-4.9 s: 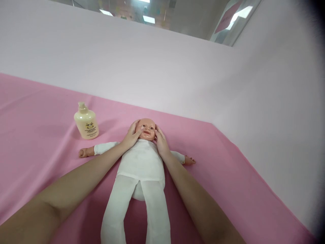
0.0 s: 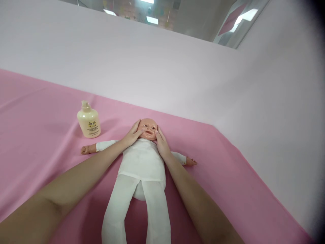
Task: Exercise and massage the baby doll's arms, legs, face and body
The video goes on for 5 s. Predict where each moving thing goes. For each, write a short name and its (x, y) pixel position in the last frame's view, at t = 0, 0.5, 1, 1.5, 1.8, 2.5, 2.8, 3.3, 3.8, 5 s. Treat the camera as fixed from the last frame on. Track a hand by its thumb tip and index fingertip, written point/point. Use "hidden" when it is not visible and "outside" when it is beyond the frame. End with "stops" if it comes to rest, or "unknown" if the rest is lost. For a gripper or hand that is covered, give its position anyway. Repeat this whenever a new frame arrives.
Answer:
left hand: (143, 127)/(141, 118) (138, 124)/(140, 119) (149, 135)/(141, 118) (147, 133)/(141, 119) (140, 125)/(140, 118) (148, 133)/(142, 119) (149, 138)/(141, 118) (143, 127)/(142, 119) (141, 124)/(141, 119) (149, 139)/(141, 118)

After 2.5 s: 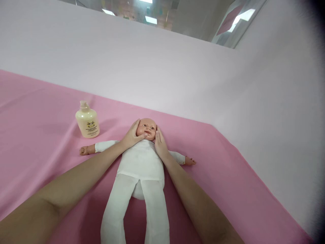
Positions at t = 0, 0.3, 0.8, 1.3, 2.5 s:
left hand: (147, 133)/(141, 119) (148, 138)/(140, 118) (142, 127)/(141, 119) (140, 124)/(140, 119) (148, 138)/(140, 118)
right hand: (156, 129)/(156, 124) (147, 133)/(157, 125) (154, 130)/(157, 125) unknown

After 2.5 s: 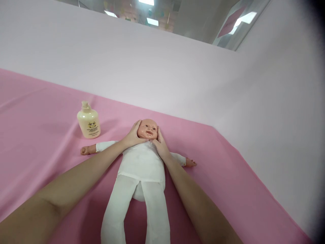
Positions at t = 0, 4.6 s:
left hand: (149, 139)/(141, 119) (139, 129)/(142, 119)
right hand: (150, 139)/(158, 125) (157, 132)/(157, 125)

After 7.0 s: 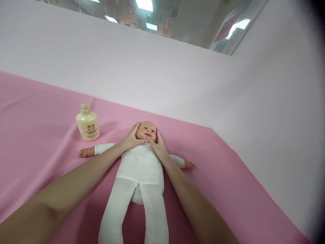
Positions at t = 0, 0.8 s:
left hand: (148, 140)/(140, 121) (137, 127)/(140, 122)
right hand: (147, 137)/(157, 127) (156, 133)/(156, 126)

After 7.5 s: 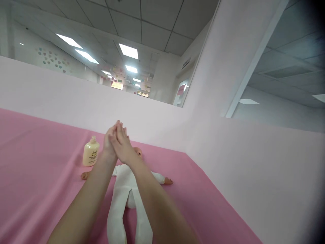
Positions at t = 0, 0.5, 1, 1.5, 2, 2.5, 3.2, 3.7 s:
left hand: (116, 125)/(119, 122) (144, 158)/(138, 149) (141, 168)/(140, 153) (135, 170)/(138, 160) (131, 181)/(135, 171) (131, 187)/(141, 181) (121, 176)/(122, 169) (123, 183)/(126, 172)
right hand: (108, 132)/(118, 122) (123, 177)/(124, 165) unknown

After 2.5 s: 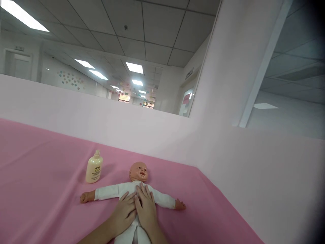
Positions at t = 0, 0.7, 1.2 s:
left hand: (134, 212)/(145, 204) (124, 196)/(125, 187) (125, 205)/(129, 191)
right hand: (137, 197)/(136, 186) (148, 198)/(152, 191) (140, 223)/(142, 204)

